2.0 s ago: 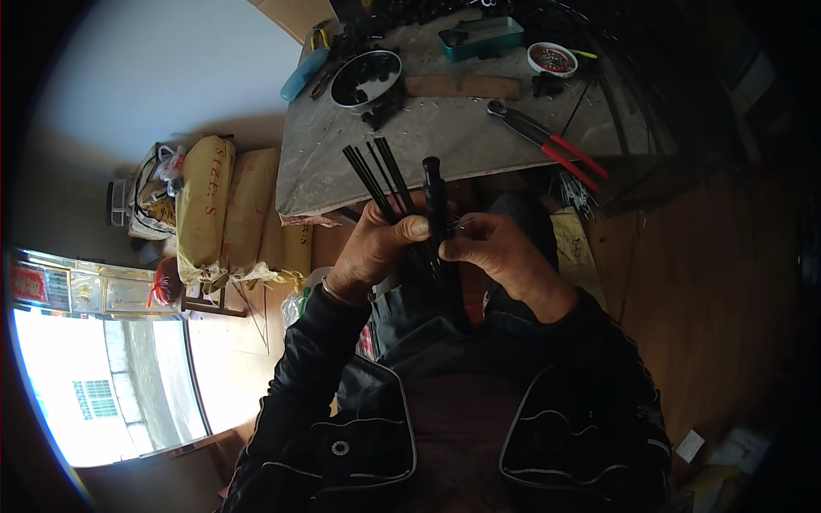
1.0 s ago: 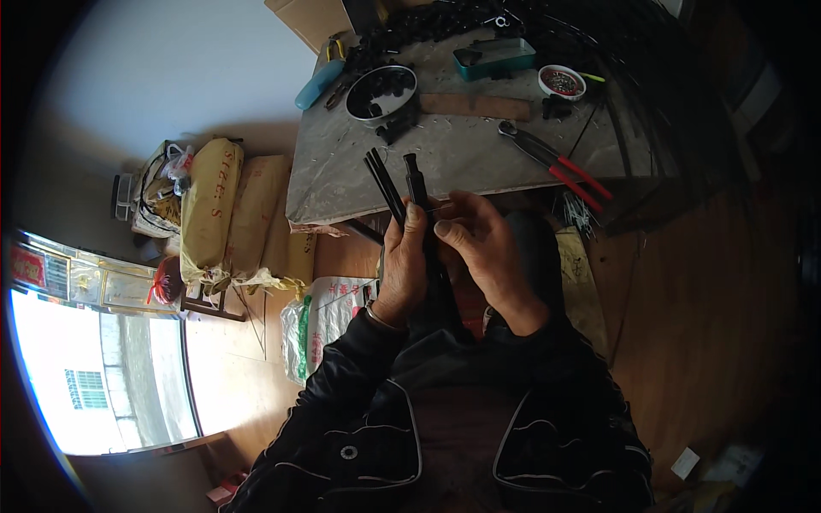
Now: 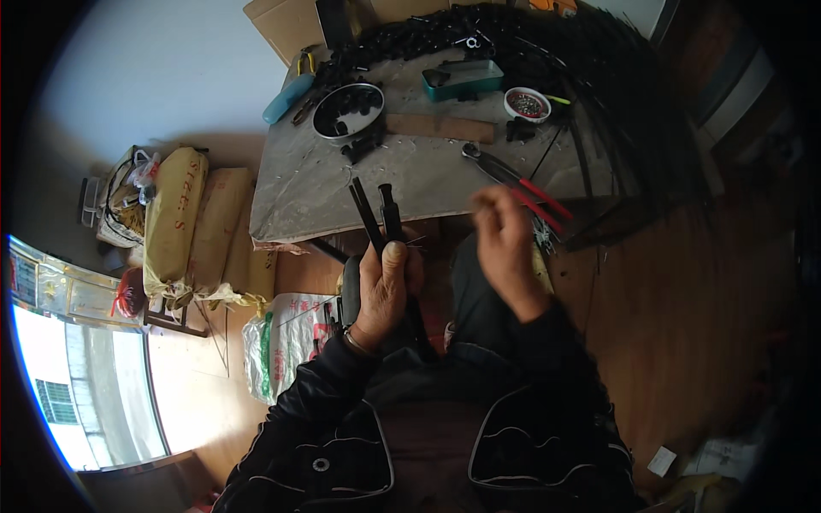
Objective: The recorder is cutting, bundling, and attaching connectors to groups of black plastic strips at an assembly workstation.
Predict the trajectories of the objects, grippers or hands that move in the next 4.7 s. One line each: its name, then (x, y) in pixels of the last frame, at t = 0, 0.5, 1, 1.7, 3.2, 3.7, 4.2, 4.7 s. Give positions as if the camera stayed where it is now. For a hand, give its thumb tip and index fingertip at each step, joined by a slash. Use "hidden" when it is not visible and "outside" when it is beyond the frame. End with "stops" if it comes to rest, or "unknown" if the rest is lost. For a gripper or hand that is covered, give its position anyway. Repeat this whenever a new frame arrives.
red-handled pincers: (516, 183) (515, 163) (482, 262) (486, 297) (485, 314) (494, 302) (479, 315) (485, 316)
left hand: (394, 239)/(412, 237) (394, 232)/(409, 247) (402, 231)/(418, 236) (414, 239)/(430, 243) (409, 250)/(439, 260) (398, 241)/(435, 259) (393, 235)/(438, 257) (395, 234)/(434, 252)
right hand: (475, 206)/(475, 204) (511, 181)/(525, 185) (497, 268)/(495, 250) (486, 337)/(481, 304) (495, 342)/(491, 333) (497, 322)/(492, 304) (472, 329)/(478, 350) (475, 318)/(490, 342)

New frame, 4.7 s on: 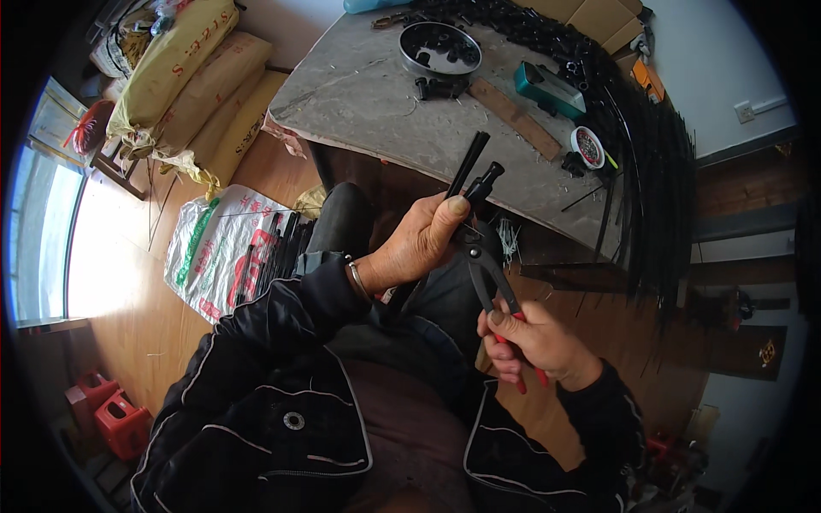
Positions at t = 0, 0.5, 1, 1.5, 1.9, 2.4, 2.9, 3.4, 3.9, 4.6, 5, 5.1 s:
bundle of black ribs with connector: (440, 231) (442, 228) (448, 235) (449, 242) (427, 222) (428, 222) (413, 211) (428, 229) (434, 237) (430, 241) (441, 257) (440, 255)
red-handled pincers: (503, 313) (519, 283) (503, 229) (499, 229) (507, 278) (492, 284) (454, 282) (454, 287) (478, 299) (479, 309) (472, 347) (465, 326)
left hand: (462, 196)/(471, 228) (465, 193)/(478, 222) (473, 208)/(483, 219) (485, 218)/(487, 230) (451, 181)/(455, 212) (465, 188)/(457, 206) (427, 206)/(441, 194) (453, 179)/(454, 202) (456, 221)/(448, 210) (456, 236)/(448, 214) (443, 269)/(447, 231) (452, 270)/(448, 229)
right hand: (489, 310)/(489, 337) (511, 296)/(523, 290) (461, 235)/(480, 219) (458, 247)/(477, 225) (515, 280)/(535, 263) (495, 292)/(506, 281) (452, 291)/(471, 276) (439, 321)/(436, 300) (467, 318)/(473, 298) (475, 332)/(462, 320) (497, 364)/(453, 382) (465, 374)/(445, 366)

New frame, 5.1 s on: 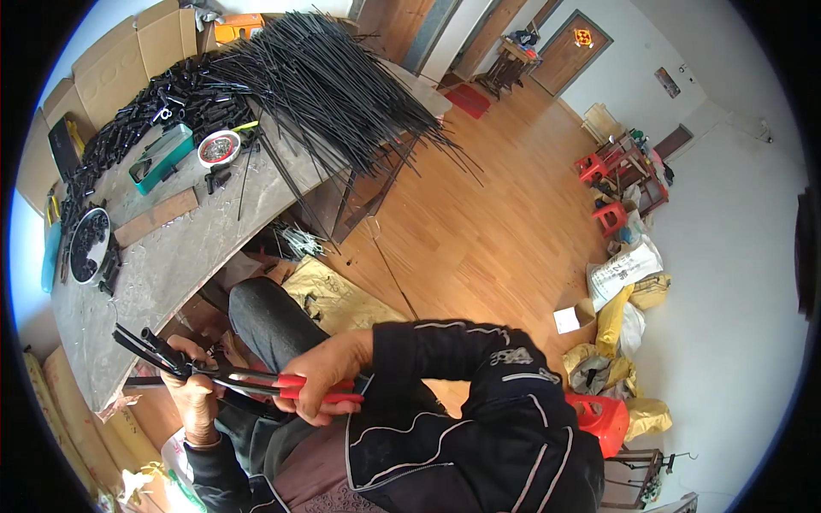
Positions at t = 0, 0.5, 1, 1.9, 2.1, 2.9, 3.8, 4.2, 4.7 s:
bundle of black ribs with connector: (199, 377) (201, 370) (198, 372) (183, 360) (183, 355) (186, 352) (189, 339) (181, 339) (183, 343)
red-handled pincers: (269, 383) (276, 385) (267, 366) (264, 355) (265, 348) (261, 348) (216, 161) (206, 147) (212, 134)
left hand: (201, 383)/(192, 351) (216, 365)/(195, 350) (202, 359)/(191, 344) (151, 333)/(205, 324) (149, 330)/(205, 323) (156, 322)/(204, 321) (157, 302)/(191, 299) (147, 311)/(181, 305) (148, 309)/(179, 303)
right hand: (308, 409)/(305, 412) (282, 381)/(308, 410) (298, 394)/(291, 390) (267, 366)/(268, 372) (270, 366)/(267, 361) (262, 363)/(266, 361) (225, 161)/(224, 154) (217, 142)/(220, 138) (221, 134)/(223, 132)

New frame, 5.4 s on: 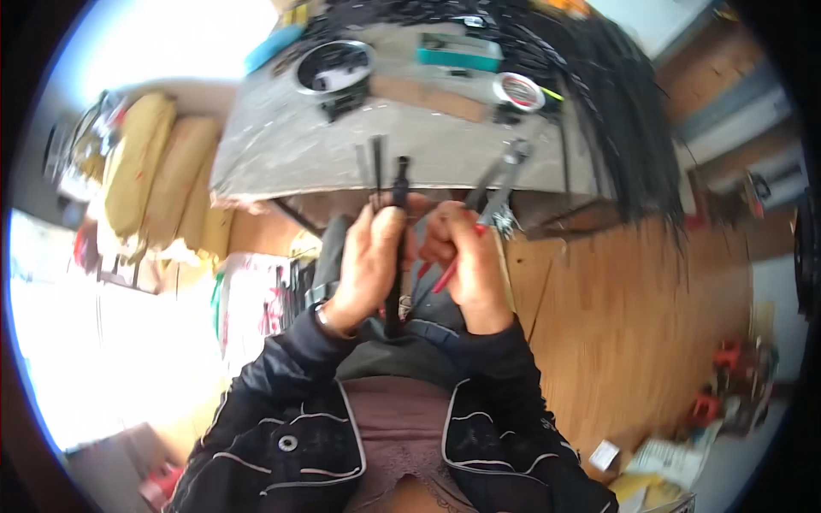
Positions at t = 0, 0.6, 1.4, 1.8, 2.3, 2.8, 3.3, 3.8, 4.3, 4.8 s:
red-handled pincers: (480, 213) (460, 206) (455, 210) (449, 213) (454, 213) stops
left hand: (395, 209)/(419, 209) (390, 212)/(407, 202) (391, 207)/(409, 194) (393, 206)/(411, 196) (390, 206)/(410, 194) (393, 207)/(411, 193) (398, 208)/(412, 191) (399, 206)/(413, 190) (401, 206)/(417, 205) (398, 206)/(411, 190)
right hand: (450, 203)/(452, 233) (424, 201)/(412, 214) (418, 204)/(412, 215) (417, 203)/(412, 218) (421, 203)/(414, 210) (425, 203)/(416, 211) (425, 207)/(414, 208) (426, 208)/(416, 205) (428, 203)/(419, 207) (422, 206)/(414, 206)

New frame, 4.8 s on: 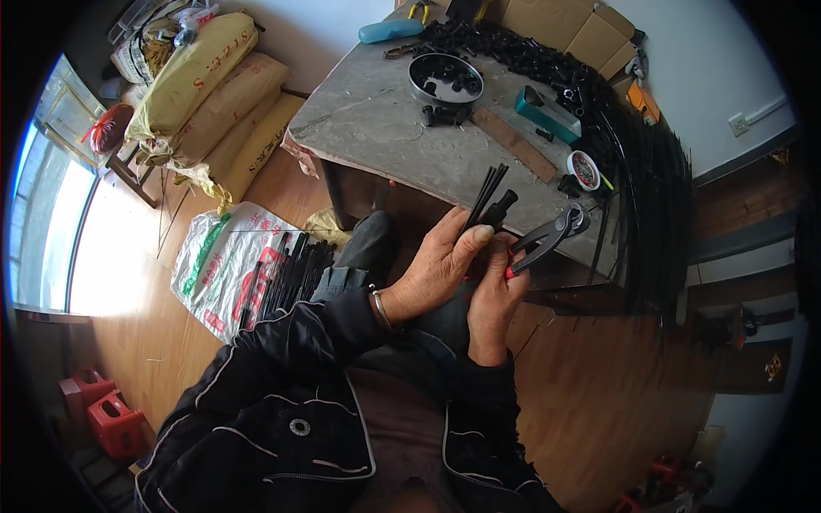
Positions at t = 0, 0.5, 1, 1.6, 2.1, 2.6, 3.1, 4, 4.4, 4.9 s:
bundle of black ribs with connector: (462, 255) (462, 255) (461, 257) (458, 254) (453, 256) (450, 244) (446, 247) (436, 244) (447, 250) (451, 250)
red-handled pincers: (521, 256) (521, 258) (523, 257) (532, 252) (503, 236) (529, 246) (520, 249) (509, 267) (496, 327) (506, 334)
left hand: (486, 229)/(492, 220) (485, 228)/(493, 221) (485, 227)/(493, 220) (484, 234)/(491, 233) (482, 234)/(481, 238) (471, 220)/(484, 224) (471, 219)/(487, 223) (460, 196)/(482, 233) (480, 209)/(484, 259) (479, 208)/(486, 260)
right hand: (500, 237)/(487, 234) (503, 239)/(490, 243) (502, 237)/(491, 241) (513, 231)/(496, 246) (485, 229)/(499, 226) (497, 232)/(485, 242) (494, 234)/(482, 242) (487, 268)/(481, 265) (481, 335)/(465, 326) (498, 330)/(470, 319)

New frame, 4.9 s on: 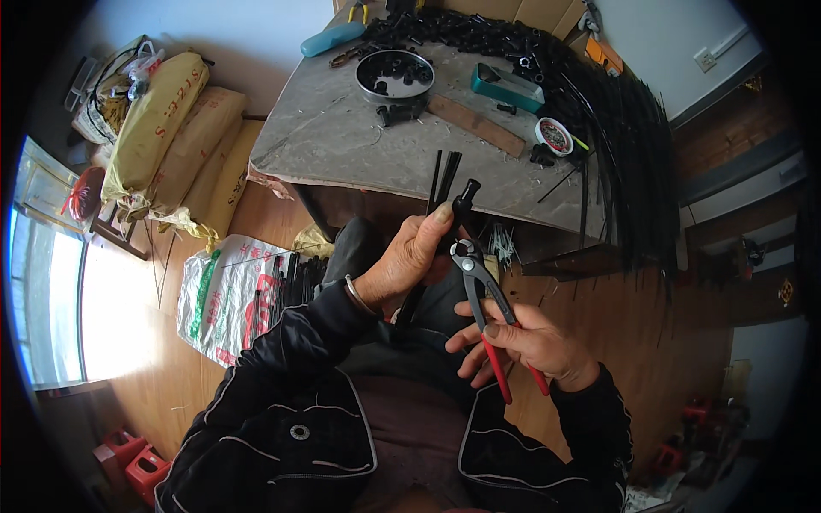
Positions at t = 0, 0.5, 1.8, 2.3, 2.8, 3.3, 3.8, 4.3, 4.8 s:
bundle of black ribs with connector: (427, 249) (423, 252) (433, 253) (372, 215) (384, 231) (500, 274) (433, 271) (425, 276) (427, 282)
red-handled pincers: (496, 323) (493, 310) (515, 310) (486, 162) (492, 172) stops
left hand: (445, 201)/(466, 250) (439, 204)/(457, 242) (457, 210)/(467, 247) (394, 153)/(383, 165) (263, 129)/(284, 154) (502, 278)/(498, 251) (456, 237)/(463, 216) (441, 233)/(442, 229) (447, 254)/(439, 255)
right hand: (488, 320)/(462, 312) (468, 316)/(469, 323) (491, 321)/(488, 319) (466, 172)/(489, 164) (466, 317)/(442, 282) (477, 263)/(477, 266) (436, 251)/(444, 243) (435, 255)/(442, 253) (449, 258)/(449, 262)

